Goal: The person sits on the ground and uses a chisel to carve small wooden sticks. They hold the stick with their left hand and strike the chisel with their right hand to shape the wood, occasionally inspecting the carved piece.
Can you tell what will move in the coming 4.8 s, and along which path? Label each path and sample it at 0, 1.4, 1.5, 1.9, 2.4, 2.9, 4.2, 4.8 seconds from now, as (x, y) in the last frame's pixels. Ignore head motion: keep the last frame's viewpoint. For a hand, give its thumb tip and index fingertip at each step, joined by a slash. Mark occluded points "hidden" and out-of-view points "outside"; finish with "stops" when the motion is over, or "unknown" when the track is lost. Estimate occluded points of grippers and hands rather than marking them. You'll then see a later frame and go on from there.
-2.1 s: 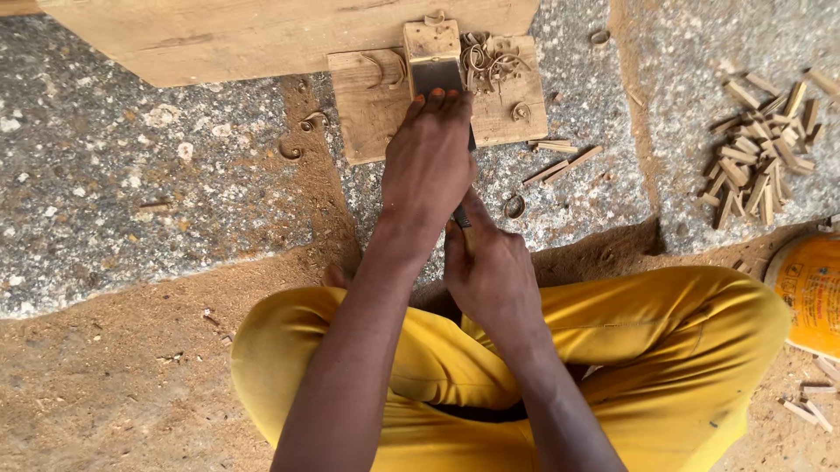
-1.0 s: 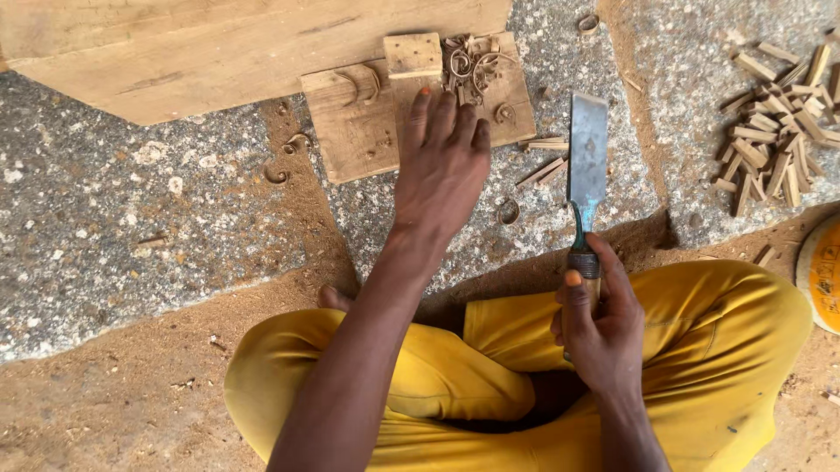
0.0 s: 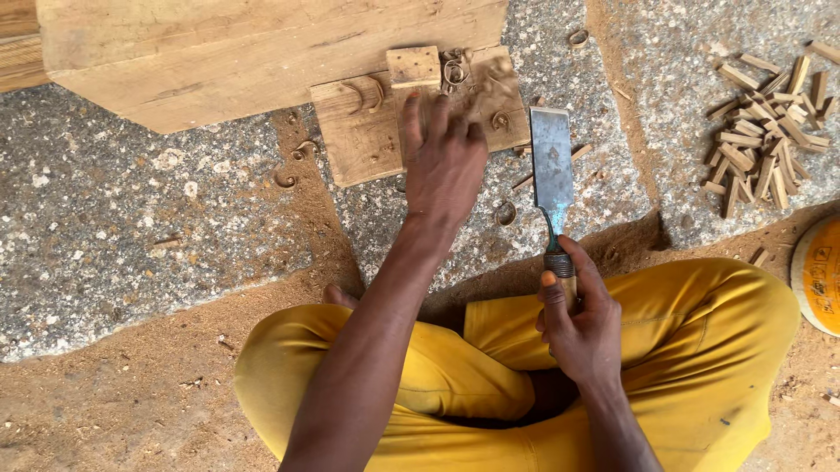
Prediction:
wide chisel with wooden handle: (555, 219) (539, 223) (533, 224) (485, 236) (463, 230) (451, 220) (486, 234) (476, 223)
left hand: (465, 136)/(467, 136) (400, 148)/(419, 113) (403, 144)/(418, 108) (408, 150)/(421, 105) (411, 151)/(419, 104) (447, 182)/(445, 162) (409, 134)/(423, 101) (408, 140)/(418, 100)
right hand: (544, 277)/(559, 240) (533, 281)/(544, 245) (528, 284)/(541, 247) (490, 303)/(497, 256) (467, 295)/(474, 242) (457, 288)/(466, 231) (487, 300)/(497, 252) (478, 290)/(487, 241)

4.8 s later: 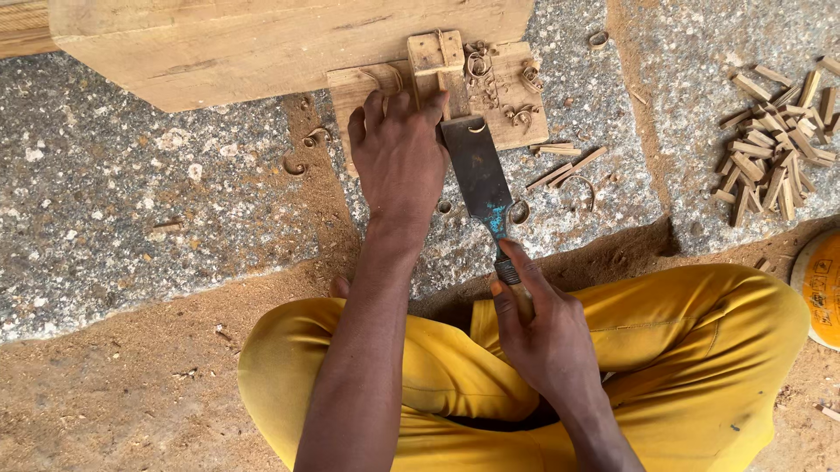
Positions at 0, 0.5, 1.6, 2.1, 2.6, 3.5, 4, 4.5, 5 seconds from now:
wide chisel with wooden handle: (496, 222) (482, 203) (527, 204) (522, 211) (503, 226) (477, 185) (468, 164) (522, 200) (521, 212)
left hand: (425, 134)/(439, 94) (434, 159)/(458, 144) (439, 130)/(448, 101) (438, 131)/(454, 99) (415, 132)/(444, 103) (430, 158)/(458, 121) (417, 134)/(453, 88) (439, 126)/(449, 85) (443, 125)/(454, 91)
right hand: (495, 289)/(505, 240) (482, 265)/(490, 213) (520, 264)/(536, 224) (517, 271)/(534, 234) (503, 287)/(513, 244) (472, 243)/(481, 193) (463, 226)/(471, 174) (508, 259)/(525, 221) (513, 272)/(530, 233)

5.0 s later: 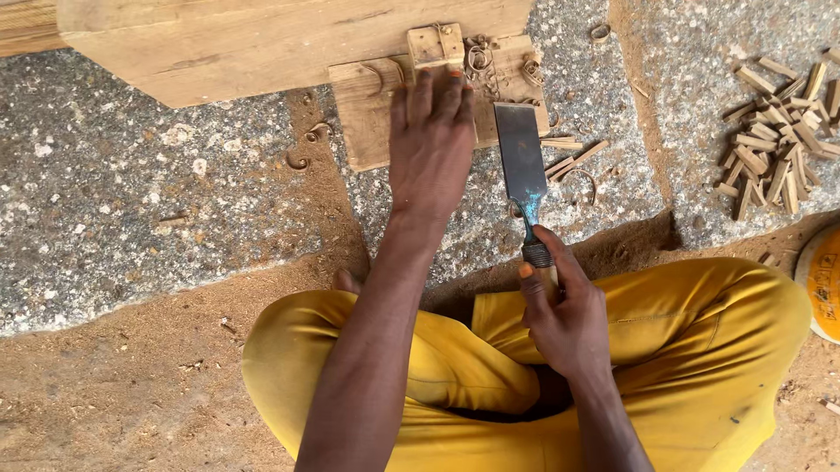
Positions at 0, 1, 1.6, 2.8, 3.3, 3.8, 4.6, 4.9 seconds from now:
wide chisel with wooden handle: (530, 210) (513, 214) (508, 216) (477, 169) (512, 169) (540, 220) (550, 220) (550, 224)
left hand: (451, 122)/(463, 88) (427, 121)/(450, 81) (427, 123)/(445, 82) (463, 136)/(467, 103) (438, 125)/(456, 82) (447, 120)/(464, 100) (389, 57)/(403, 58) (425, 79)/(445, 68)
right hand: (521, 270)/(539, 231) (512, 281)/(521, 234) (512, 282)/(519, 233) (480, 234)/(490, 186) (506, 240)/(512, 189) (532, 282)/(547, 245) (542, 281)/(553, 244) (543, 282)/(551, 247)

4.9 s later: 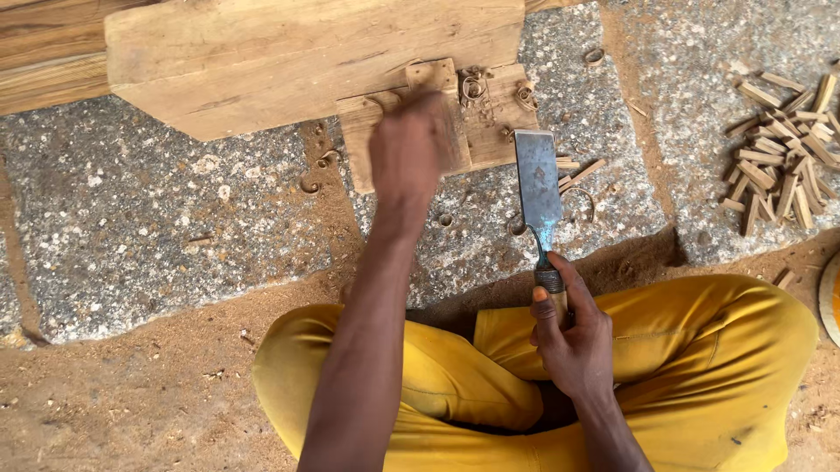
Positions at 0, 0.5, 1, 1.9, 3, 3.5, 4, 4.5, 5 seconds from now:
thin shaved wooden stick: hidden hidden hidden (340, 59) hidden (371, 109) (376, 117) (380, 125) (386, 116)
left hand: (420, 106)/(439, 95) (394, 98)/(405, 84) (386, 107)/(397, 98) (341, 91)/(356, 79) (377, 101)/(386, 89) (360, 115)/(373, 118) (362, 119)/(379, 109) (380, 120)/(373, 84) (386, 101)/(375, 86)

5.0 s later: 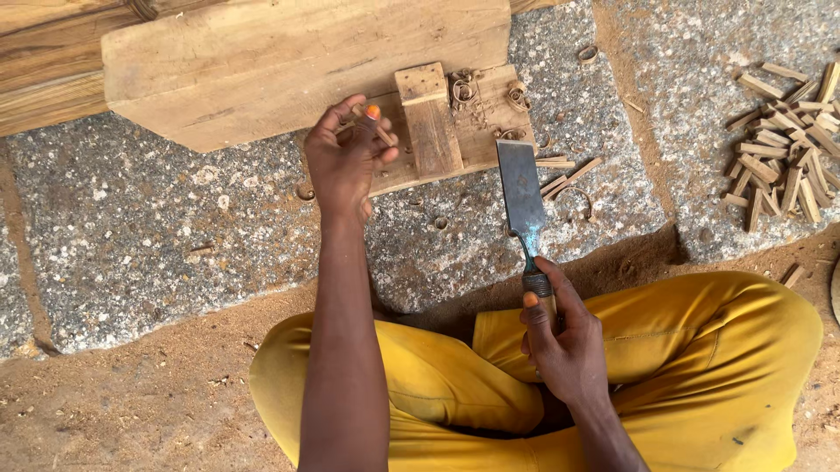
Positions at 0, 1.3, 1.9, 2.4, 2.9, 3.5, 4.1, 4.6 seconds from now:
wide chisel with wooden handle: (529, 241) outside outside outside outside outside (814, 224) (684, 243)
thin shaved wooden stick: (377, 127) (513, 166) (528, 171) (537, 174) stops
short pale wooden stick: hidden hidden hidden hidden hidden (583, 200) (486, 189) (491, 186)
left hand: (375, 112)/(364, 98) (519, 158)/(518, 126) (552, 177)/(559, 149) (677, 231)/(679, 230) (710, 199)/(716, 190) (577, 210)/(585, 191) (483, 192)/(497, 161) (490, 186)/(496, 154)
right hand: (529, 301)/(540, 264) outside outside outside outside (817, 317)/outside (773, 287)/(833, 263) (669, 310)/(704, 273)

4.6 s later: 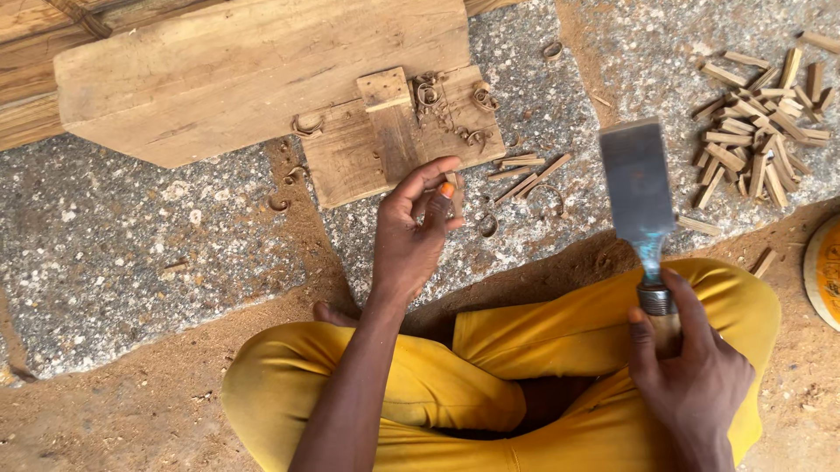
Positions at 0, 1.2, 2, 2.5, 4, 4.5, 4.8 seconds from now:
wide chisel with wooden handle: (648, 244) (625, 245) (625, 243) (623, 244) stops
short pale wooden stick: (454, 195) (461, 208) (458, 221) (476, 230) (494, 221) (481, 207) (481, 210)
left hand: (453, 195)/(457, 163) (456, 198)/(450, 174) (456, 204)/(454, 187) (478, 215)/(473, 193) (490, 218)/(499, 200) (478, 215)/(484, 200) (477, 223)/(486, 202)
right hand: (636, 311)/(669, 273) (622, 307)/(649, 266) stops

